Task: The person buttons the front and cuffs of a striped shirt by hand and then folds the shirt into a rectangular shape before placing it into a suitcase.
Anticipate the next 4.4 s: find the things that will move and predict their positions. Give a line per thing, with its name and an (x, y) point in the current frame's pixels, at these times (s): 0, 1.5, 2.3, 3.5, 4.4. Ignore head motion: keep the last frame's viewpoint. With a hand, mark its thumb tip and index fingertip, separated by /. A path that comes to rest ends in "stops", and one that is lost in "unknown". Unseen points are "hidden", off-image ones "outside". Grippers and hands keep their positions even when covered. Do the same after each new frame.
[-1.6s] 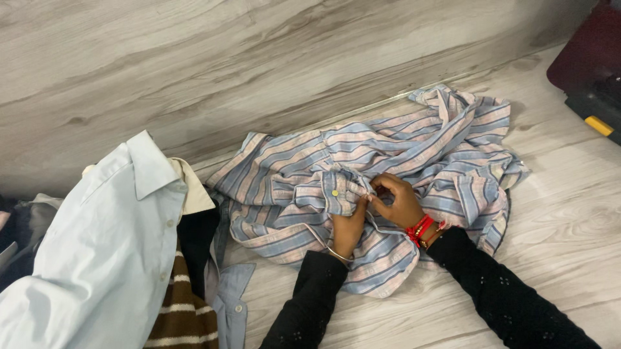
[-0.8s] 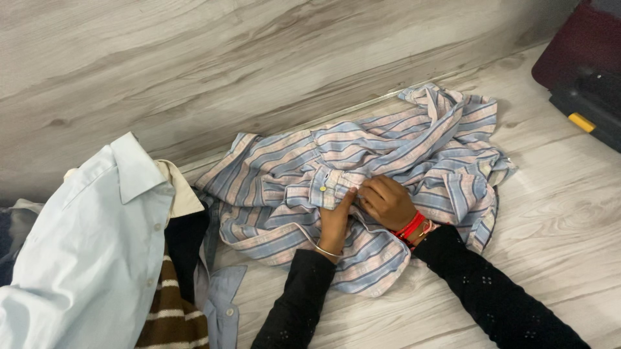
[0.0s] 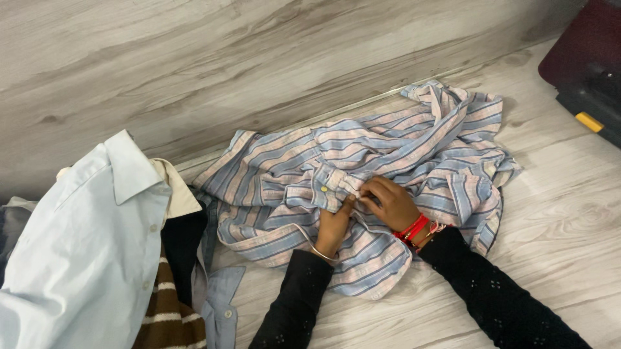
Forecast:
blue and pink striped shirt: (361, 170) (359, 171) (360, 175) (351, 177) (349, 173)
left hand: (354, 198)/(352, 191) (356, 198)/(354, 192) (337, 191)/(340, 188) (337, 189)/(341, 189) (351, 194)/(353, 193)
right hand: (362, 199)/(364, 193) (362, 197)/(362, 188) (377, 190)/(380, 187) (375, 187)/(360, 186) (360, 195)/(354, 186)

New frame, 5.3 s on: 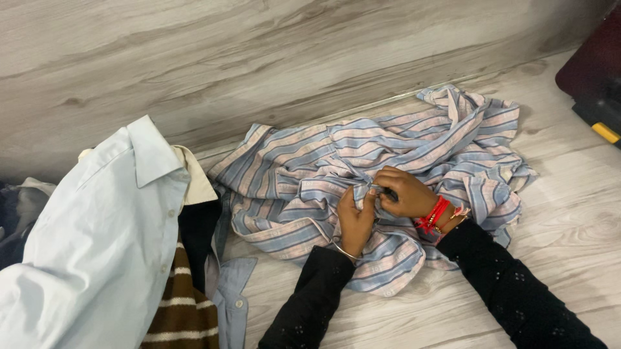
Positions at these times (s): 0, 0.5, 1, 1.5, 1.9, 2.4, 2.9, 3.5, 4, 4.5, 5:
blue and pink striped shirt: (367, 172) (367, 171) (365, 169) (368, 170) (376, 179) (366, 179) (378, 158) (379, 163) (374, 157) stops
left hand: (373, 189)/(371, 194) (371, 189)/(370, 193) (374, 189)/(372, 192) (371, 196)/(363, 194) (346, 189)/(338, 174) (318, 176)/(337, 166) (304, 176)/(329, 163) (330, 176)/(336, 173) (344, 185)/(337, 175) (353, 188)/(349, 184) (353, 187)/(351, 186)
right hand: (382, 198)/(377, 189) (383, 195)/(377, 188) (384, 190)/(372, 182) (384, 189)/(376, 192) (443, 120)/(446, 112) (386, 205)/(382, 193) (338, 190)/(336, 175) (359, 204)/(342, 197) (362, 193)/(357, 187) stops

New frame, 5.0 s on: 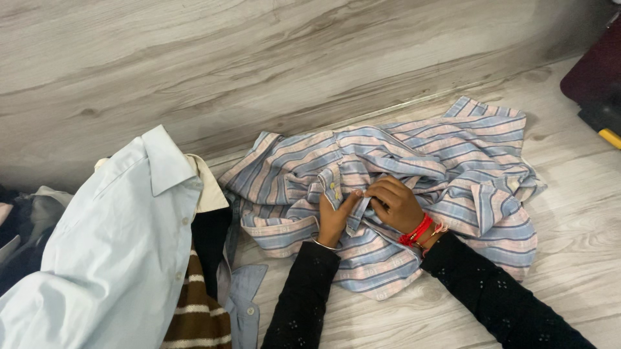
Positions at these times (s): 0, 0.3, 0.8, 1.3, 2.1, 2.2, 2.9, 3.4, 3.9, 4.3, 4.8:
left hand: (360, 192)/(358, 191) (361, 194)/(354, 187) (363, 193)/(351, 184) (360, 193)/(351, 186) (366, 196)/(358, 188) (370, 200)/(362, 190) (355, 195)/(351, 186) (338, 186)/(344, 186) (335, 183)/(342, 183) (352, 192)/(354, 188) (344, 186)/(348, 182)
right hand: (371, 201)/(368, 194) (370, 198)/(368, 187) (370, 194)/(368, 187) (374, 194)/(367, 189) (371, 201)/(369, 196) (375, 193)/(370, 192) (364, 202)/(364, 192) (368, 200)/(369, 189) (351, 205)/(349, 183) (363, 196)/(358, 188) (367, 208)/(359, 204)

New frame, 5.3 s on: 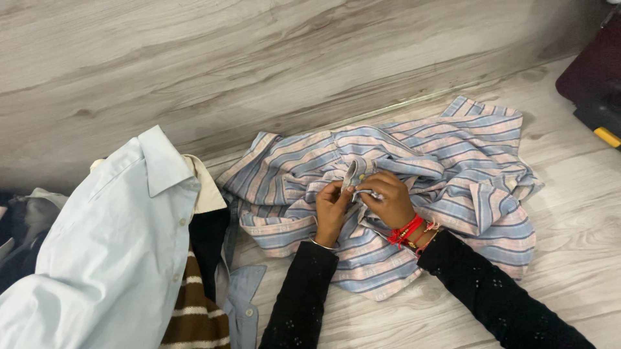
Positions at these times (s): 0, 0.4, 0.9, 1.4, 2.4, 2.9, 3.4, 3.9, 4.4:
blue and pink striped shirt: (378, 165) (378, 161) (378, 162) (376, 159) (379, 161) (376, 165) (383, 193) (382, 203) (420, 189)
left hand: (351, 188)/(353, 185) (354, 189)/(353, 187) (359, 192)/(355, 185) (368, 197)/(361, 183) (359, 192)/(355, 189) (359, 189)/(356, 186) (414, 266)/(424, 256) (453, 326)/(466, 315) (376, 303)/(379, 289)
right hand: (361, 193)/(359, 187) (363, 190)/(366, 181) (362, 190)/(366, 180) (370, 190)/(370, 179) (368, 186)/(363, 184) (371, 183)/(361, 187) (419, 155)/(413, 157) (435, 211)/(436, 179) (552, 66)/(545, 63)

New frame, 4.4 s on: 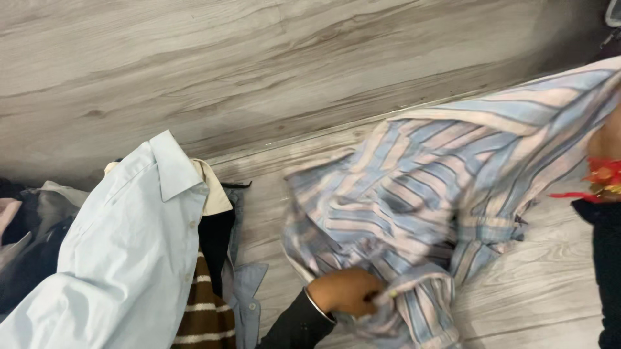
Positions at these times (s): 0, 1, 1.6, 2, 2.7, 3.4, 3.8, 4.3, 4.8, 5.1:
blue and pink striped shirt: (422, 204) (394, 193) (373, 217) (374, 194) (438, 242) (455, 268) (447, 273) (449, 265) (418, 228) (419, 238)
left hand: (373, 311)/(377, 298) (221, 168)/(196, 162) outside/(416, 325) (213, 285)/(219, 246) (351, 320)/(338, 287) (409, 306)/(405, 286) (252, 293)/(245, 286) (375, 225)/(373, 199) (310, 190)/(312, 166) (278, 173)/(279, 161)
right hand: (561, 91)/(555, 87) (461, 38)/(457, 20) (502, 273)/(485, 258) outside (517, 250)/(502, 220) (504, 218)/(514, 188) (469, 83)/(466, 62) (512, 202)/(513, 195) (486, 151)/(487, 134) (495, 141)/(497, 120)

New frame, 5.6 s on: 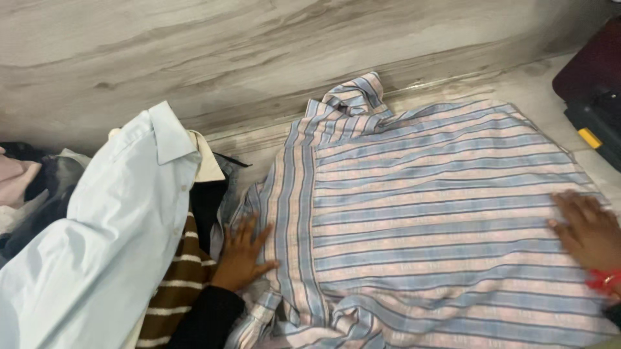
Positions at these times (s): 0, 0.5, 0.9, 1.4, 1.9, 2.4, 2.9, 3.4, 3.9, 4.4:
blue and pink striped shirt: (427, 228) (424, 232) (415, 234) (425, 220) (416, 206) (416, 205) (418, 222) (423, 234) (423, 231) (430, 217)
left hand: (283, 266)/(276, 223) outside/(334, 337) (332, 321)/(343, 310) (301, 192)/(299, 176) (335, 157)/(324, 137) (302, 139)/(293, 133) (285, 174)/(283, 168) (311, 162)/(300, 150) (304, 167)/(295, 159) (305, 169)/(296, 162)
right hand: (553, 231)/(557, 197) (454, 242)/(445, 206) (462, 227)/(449, 215) (529, 149)/(535, 131) (448, 126)/(453, 104) (461, 113)/(456, 97) (518, 164)/(513, 157) (521, 158)/(528, 140) (556, 146)/(557, 149) (616, 82)/(612, 90)

